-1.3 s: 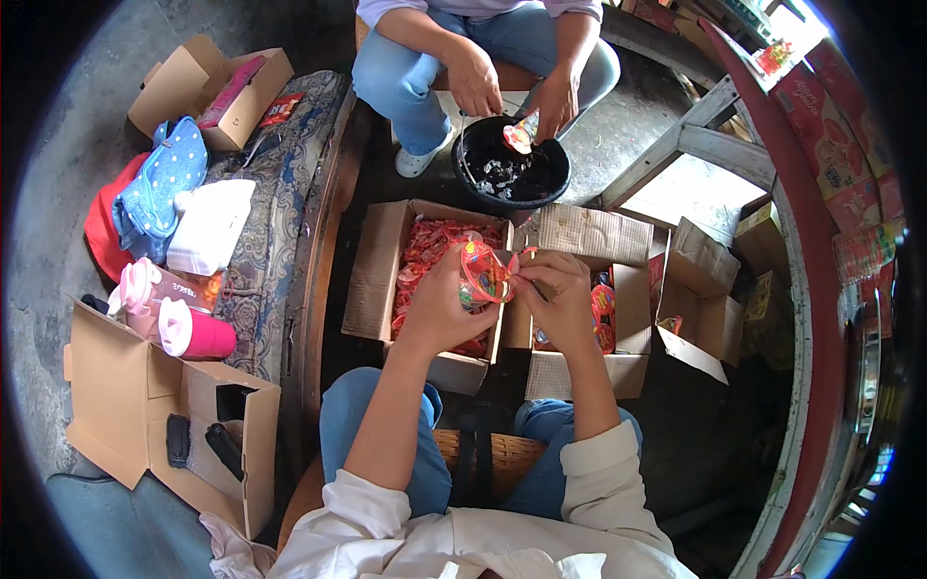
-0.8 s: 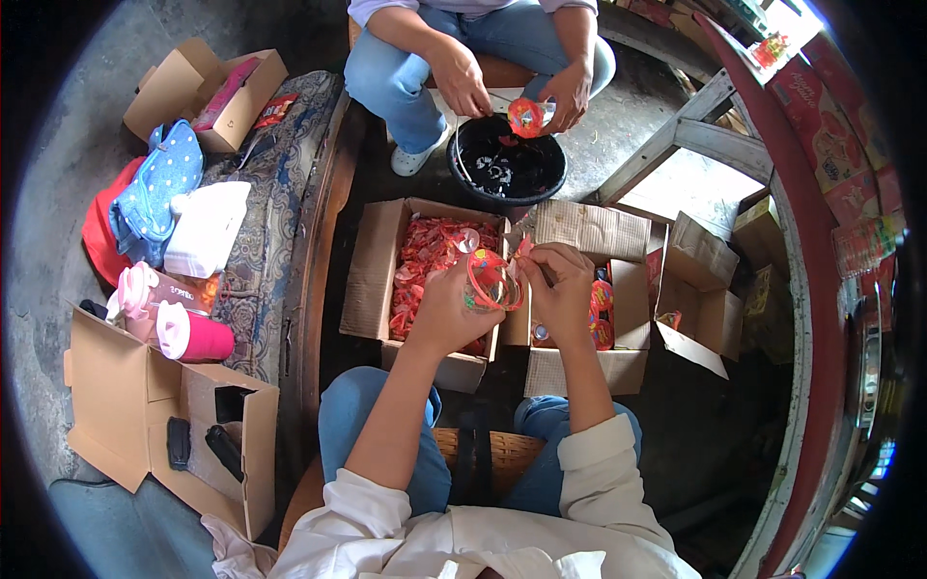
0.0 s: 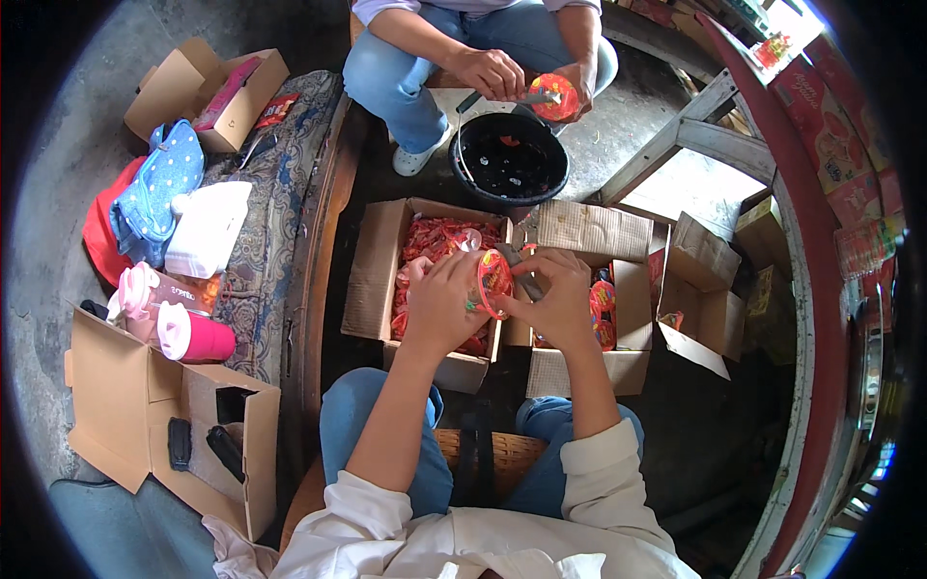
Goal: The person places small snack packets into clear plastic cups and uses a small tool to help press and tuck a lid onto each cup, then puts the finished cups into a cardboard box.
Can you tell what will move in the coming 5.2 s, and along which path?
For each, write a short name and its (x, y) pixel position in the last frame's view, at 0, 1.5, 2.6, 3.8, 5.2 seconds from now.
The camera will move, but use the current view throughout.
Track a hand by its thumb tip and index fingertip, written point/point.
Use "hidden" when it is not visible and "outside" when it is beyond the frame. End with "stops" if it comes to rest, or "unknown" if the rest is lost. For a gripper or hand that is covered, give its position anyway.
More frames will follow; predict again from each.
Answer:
clear plastic cup with red rim: (488, 284) (483, 285) (463, 276) (476, 271) (476, 277)
small metal knife: (527, 282) (527, 284) (514, 285) (509, 270) (510, 275)
right hand: (501, 296)/(519, 275) (515, 283)/(517, 279) (509, 281)/(508, 271) (524, 288)/(521, 275) (517, 290)/(516, 282)

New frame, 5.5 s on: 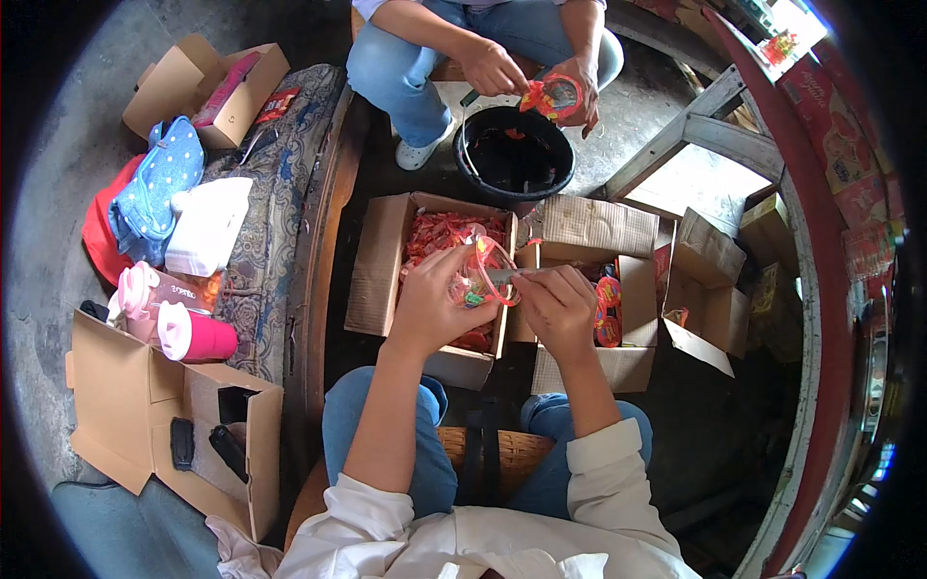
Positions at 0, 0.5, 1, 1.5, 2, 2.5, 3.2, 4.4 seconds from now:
clear plastic cup with red rim: (481, 275) (477, 278) (486, 274) (492, 273) (486, 271) (487, 281) (458, 260) (474, 266)
small metal knife: (516, 274) (508, 277) (547, 246) (534, 251) (524, 249) (528, 251) (521, 253) (517, 261)
left hand: (497, 303)/(473, 247) (494, 310)/(481, 262) (490, 307)/(476, 246) (502, 307)/(486, 237) (494, 298)/(474, 245) (502, 316)/(483, 256) (489, 286)/(458, 238) (496, 294)/(466, 235)
right hand: (522, 288)/(521, 281) (524, 290)/(518, 280) (548, 270)/(544, 259) (527, 271)/(534, 266) (523, 274)/(526, 271) (532, 267)/(537, 264) (518, 277)/(522, 269) (533, 274)/(531, 265)

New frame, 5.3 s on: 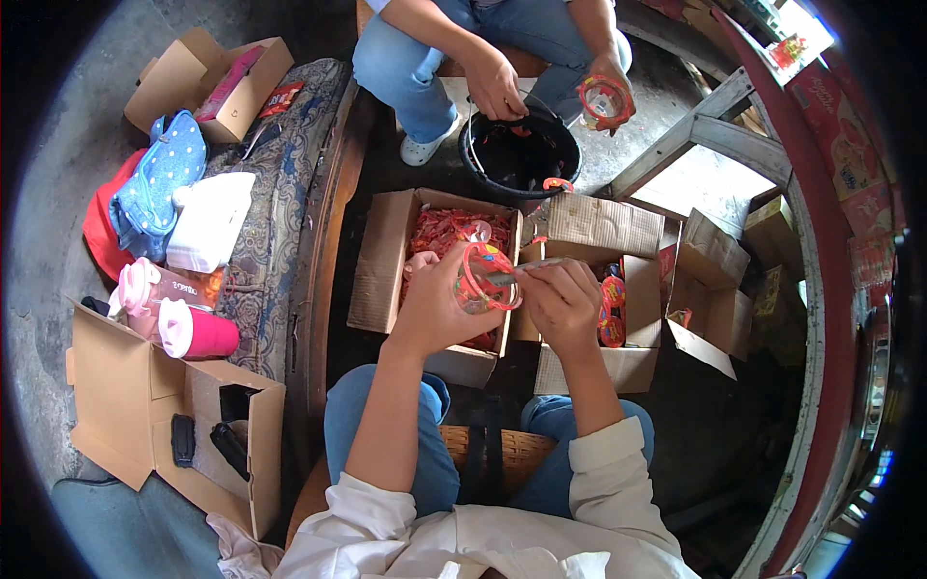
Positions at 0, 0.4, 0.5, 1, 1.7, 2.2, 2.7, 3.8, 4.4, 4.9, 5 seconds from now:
clear plastic cup with red rim: (485, 281) (488, 292) (491, 295) (486, 321) (490, 338) (487, 327) (484, 278) (492, 285) (495, 300) (489, 311) (489, 311)
small metal knife: (521, 271) (514, 282) (518, 285) (524, 298) (534, 284) (538, 282) (544, 274) (564, 254) (552, 269) (538, 277) (536, 278)
left hand: (502, 312)/(483, 253) (503, 323)/(497, 275) (505, 326)/(502, 279) (504, 339)/(513, 296) (490, 342)/(526, 325) (493, 332)/(519, 297) (494, 324)/(493, 254) (500, 327)/(490, 249) (485, 325)/(504, 264) (479, 319)/(500, 276) (483, 319)/(502, 278)
right hand: (525, 284)/(524, 277) (534, 284)/(524, 261) (535, 285)/(527, 254) (538, 300)/(530, 262) (530, 313)/(528, 293) (546, 302)/(541, 290) (549, 287)/(536, 249) (573, 260)/(576, 247) (558, 283)/(555, 273) (544, 287)/(543, 276) (542, 289)/(542, 277)

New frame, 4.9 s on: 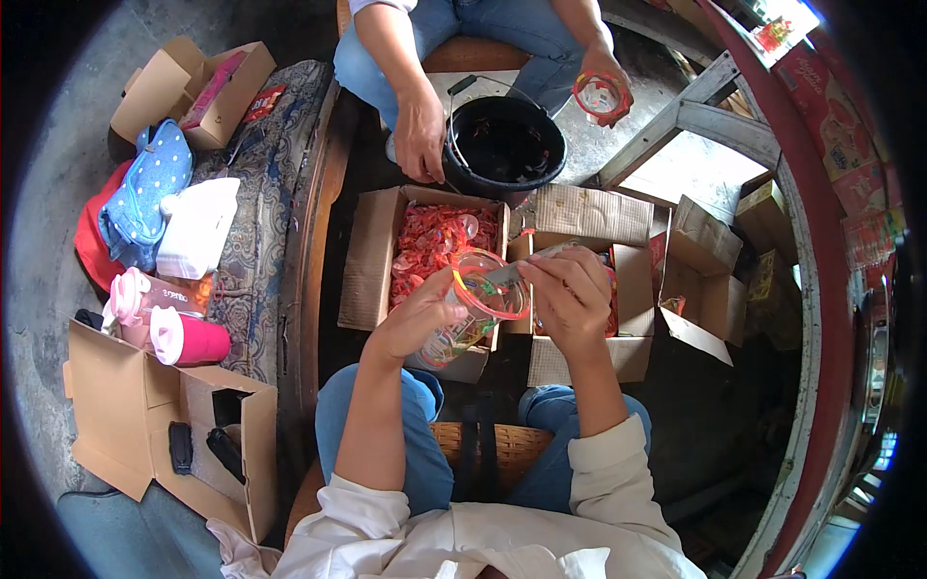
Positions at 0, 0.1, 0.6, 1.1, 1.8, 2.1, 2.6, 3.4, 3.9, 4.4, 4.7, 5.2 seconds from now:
clear plastic cup with red rim: (474, 304) (474, 304) (474, 311) (478, 309) (352, 226) (363, 222) (381, 221) (497, 277) (546, 335) (549, 342) (551, 302) (548, 176)
small metal knife: (521, 268) (520, 269) (517, 270) (533, 258) hidden hidden hidden (813, 383) (845, 458) (836, 466) stops
left hand: (463, 313)/(485, 269) (467, 312)/(487, 270) (469, 306)/(491, 279) (462, 318)/(492, 277) (343, 231)/(335, 192) (367, 232)/(350, 193) (397, 228)/(374, 187) (509, 301)/(487, 242) (538, 362)/(531, 288) (560, 372)/(549, 284) (558, 347)/(544, 262) (217, 440)/(361, 338)
right hand: (528, 278)/(527, 266) (527, 280)/(525, 268) (521, 291)/(514, 273) (543, 266)/(538, 251) (479, 352)/(475, 311) (480, 387)/(473, 341) (486, 389)/(471, 351) (794, 395)/(826, 381) (842, 454)/(867, 436) (795, 416)/(816, 397) (602, 323)/(563, 298) (558, 192)/(573, 195)

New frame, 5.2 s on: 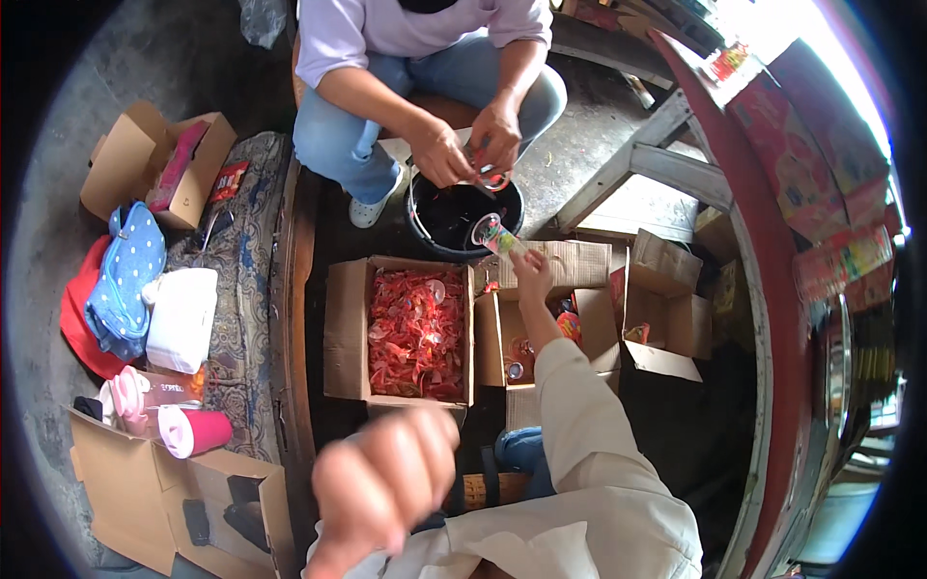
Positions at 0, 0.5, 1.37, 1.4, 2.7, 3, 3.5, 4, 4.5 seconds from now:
clear plastic cup with red rim: (500, 239) (489, 237) (494, 248) (493, 247) (868, 204) (860, 233) (862, 241) stops
left hand: outside/(388, 512) outside (586, 456)/(565, 443) (591, 465)/(572, 452) (436, 370)/(433, 369) (442, 373)/(437, 372) (448, 375)/(445, 373) (439, 340)/(434, 331) (463, 366)/(454, 347)
right hand: (510, 252)/(525, 251) (500, 243)/(519, 235) (499, 257)/(522, 255) (497, 259)/(521, 254) (859, 189)/(884, 200) (831, 225)/(860, 237) (830, 239)/(864, 257) (558, 355)/(577, 326) (535, 365)/(553, 331)

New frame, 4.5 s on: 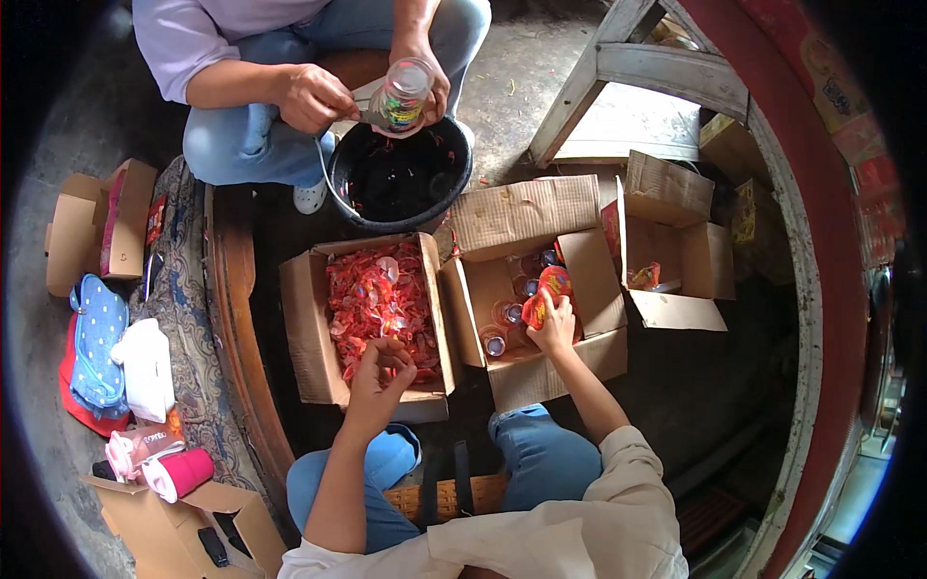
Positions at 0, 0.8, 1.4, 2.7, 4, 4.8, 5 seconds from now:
small metal knife: (828, 476) (828, 476) (828, 476) (842, 491) (374, 356) (371, 364) (369, 364)
plastic cup with sealed red lid: (539, 308) (453, 387) (335, 365) (326, 344) (366, 352) (373, 362) (377, 361)
left hand: (413, 369)/(400, 348) (485, 414)/(429, 351) (373, 377)/(269, 346) (365, 355)/(282, 327) (394, 378)/(336, 325) (403, 390)/(348, 331) (404, 389)/(351, 333)
right hand: (531, 331)/(546, 289) (447, 436)/(465, 356) (819, 494)/(849, 483) (826, 499)/(850, 486) (410, 370)/(379, 360) (406, 380)/(373, 370) (405, 384)/(371, 372)

